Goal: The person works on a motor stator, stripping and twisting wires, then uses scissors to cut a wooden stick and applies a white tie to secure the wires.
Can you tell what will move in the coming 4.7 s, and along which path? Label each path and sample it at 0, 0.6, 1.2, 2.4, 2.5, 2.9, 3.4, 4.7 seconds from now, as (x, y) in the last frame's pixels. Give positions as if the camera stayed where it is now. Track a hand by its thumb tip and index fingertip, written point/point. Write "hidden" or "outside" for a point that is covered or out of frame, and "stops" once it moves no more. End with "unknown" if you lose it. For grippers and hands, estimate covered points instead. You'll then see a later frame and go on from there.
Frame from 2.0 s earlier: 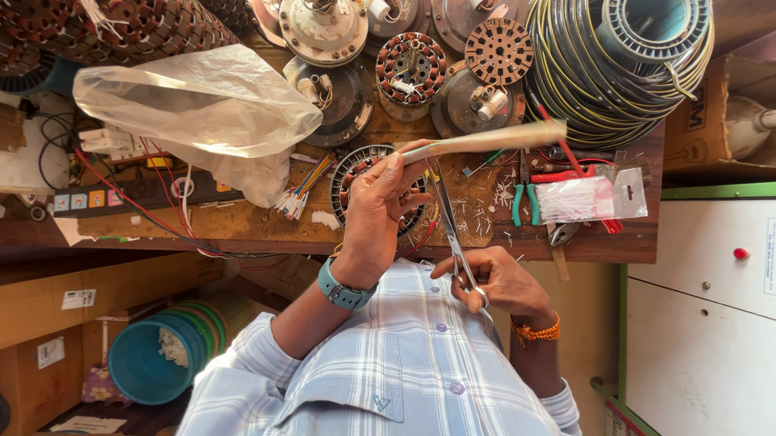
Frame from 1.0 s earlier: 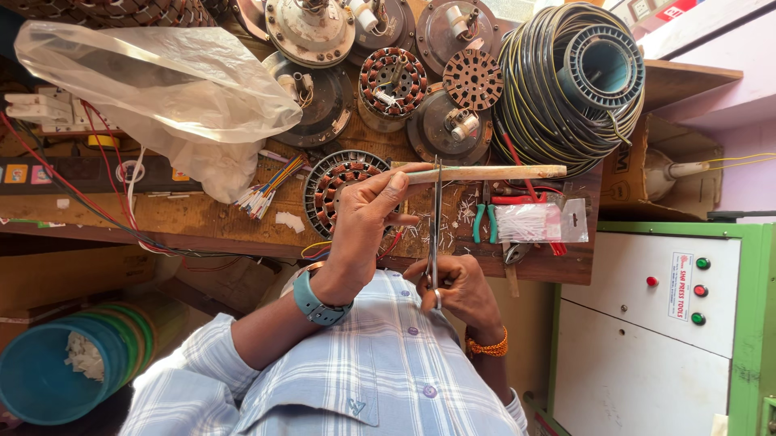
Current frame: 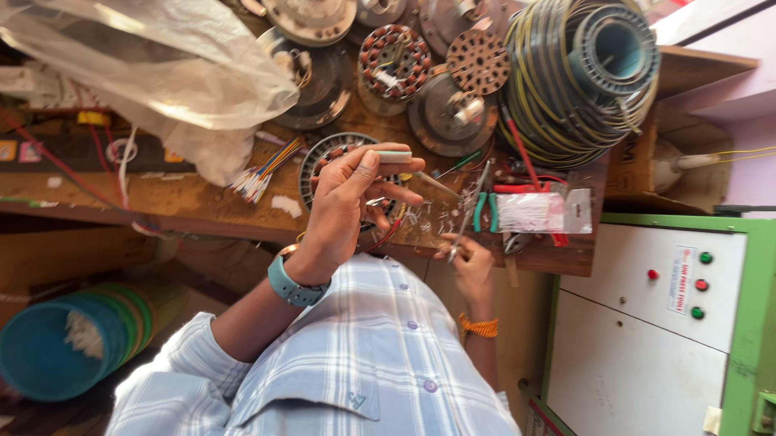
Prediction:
metal scissors: (462, 228) (443, 231) stops
short tan stick piece: (393, 156) (379, 239) (376, 188) hidden hidden hidden hidden hidden
left hand: (372, 152)/(406, 152) (368, 228)/(367, 234) (339, 257)/(312, 227) (354, 210)/(354, 191) (356, 211)/(354, 198) (369, 213)/(357, 203) (368, 218)/(359, 208) (372, 213)/(368, 204)
right hand: (442, 238)/(441, 226) (427, 247)/(427, 225) (389, 185)/(387, 178) (366, 196)/(346, 152) (366, 196)/(344, 152) (371, 196)/(366, 173) (375, 201)/(374, 193) (376, 204)/(370, 193)

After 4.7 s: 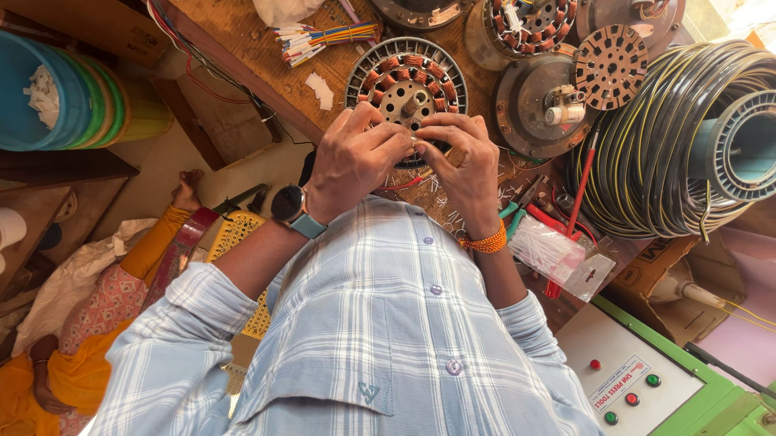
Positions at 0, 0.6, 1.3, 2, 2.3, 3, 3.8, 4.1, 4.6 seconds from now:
left hand: (411, 152)/(413, 139) (417, 140)/(437, 105) (414, 153)/(415, 120) (412, 154)/(405, 147) (410, 154)/(405, 148) (415, 153)/(405, 126) (410, 154)/(409, 138) (406, 155)/(405, 142) (383, 140)/(388, 129)

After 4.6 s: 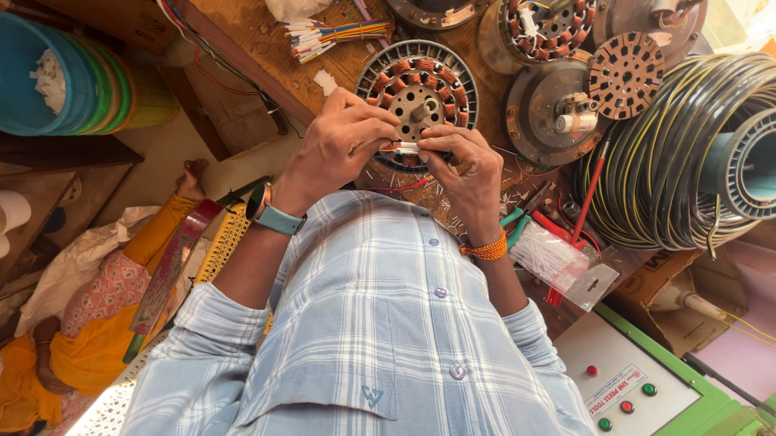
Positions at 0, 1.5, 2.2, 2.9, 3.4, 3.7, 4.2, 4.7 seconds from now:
clear bag of white ties: (561, 264) (561, 264) (561, 264) (561, 264) (561, 263) (580, 261) (547, 244) (561, 252)
left hand: (391, 143)/(396, 133) (408, 157)/(407, 145) (403, 149)/(408, 143) (399, 150)/(404, 143) (388, 150)/(395, 142) (391, 146)/(398, 139) (396, 147)/(399, 139) (400, 148)/(403, 136)
right hand: (420, 152)/(422, 139) (418, 150)/(425, 143) (427, 151)/(431, 136) (541, 207)/(546, 193) (580, 281)/(581, 284) (611, 268)/(600, 261) (548, 251)/(601, 248) (584, 258)/(579, 257)

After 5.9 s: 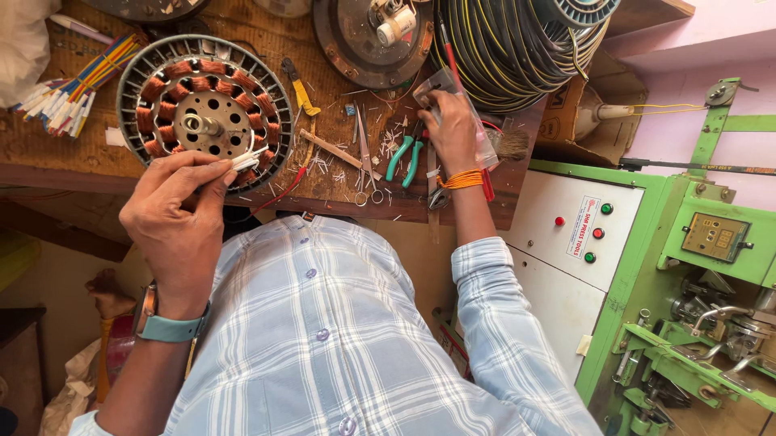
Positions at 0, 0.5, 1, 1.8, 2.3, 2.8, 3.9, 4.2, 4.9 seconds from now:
clear bag of white ties: (458, 115) (478, 140) (446, 110) (449, 117) stops
white cable tie: hidden hidden hidden (287, 199) (245, 202) (229, 197) (228, 142) (225, 141) (227, 161)
right hand: (409, 96)/(423, 74) (434, 74)/(428, 27) (453, 49)/(442, 37) (330, 237)/(337, 232) (263, 252)/(261, 248) (240, 245)/(236, 235) (240, 167)/(234, 155) (242, 122)/(223, 106) (239, 148)/(215, 135)

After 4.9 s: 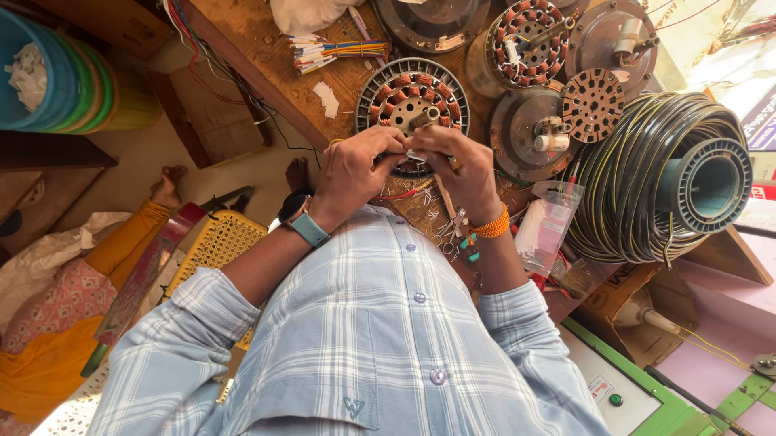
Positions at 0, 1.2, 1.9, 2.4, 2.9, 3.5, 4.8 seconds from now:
right hand: (420, 146)/(417, 128) (407, 147)/(407, 140) (415, 139)/(409, 132) (423, 143)/(418, 136) (421, 144)/(419, 137) (411, 155)/(411, 150) (428, 131)/(430, 135)

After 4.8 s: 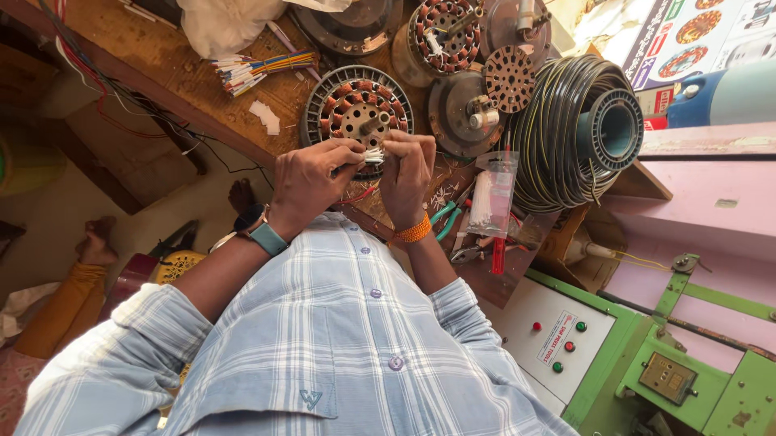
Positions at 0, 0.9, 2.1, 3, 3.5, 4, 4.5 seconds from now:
left hand: (361, 164)/(359, 160) (354, 157)/(353, 144) (341, 150)/(345, 138) (346, 159)/(344, 152) (353, 145)/(346, 139) (356, 154)/(356, 144) (342, 173)/(341, 150)
right hand: (380, 132)/(384, 135) (374, 161)/(380, 146) (386, 153)/(386, 144) (394, 145)/(391, 141) (395, 142)/(391, 138) (397, 141)/(392, 139) (391, 151)/(390, 143)

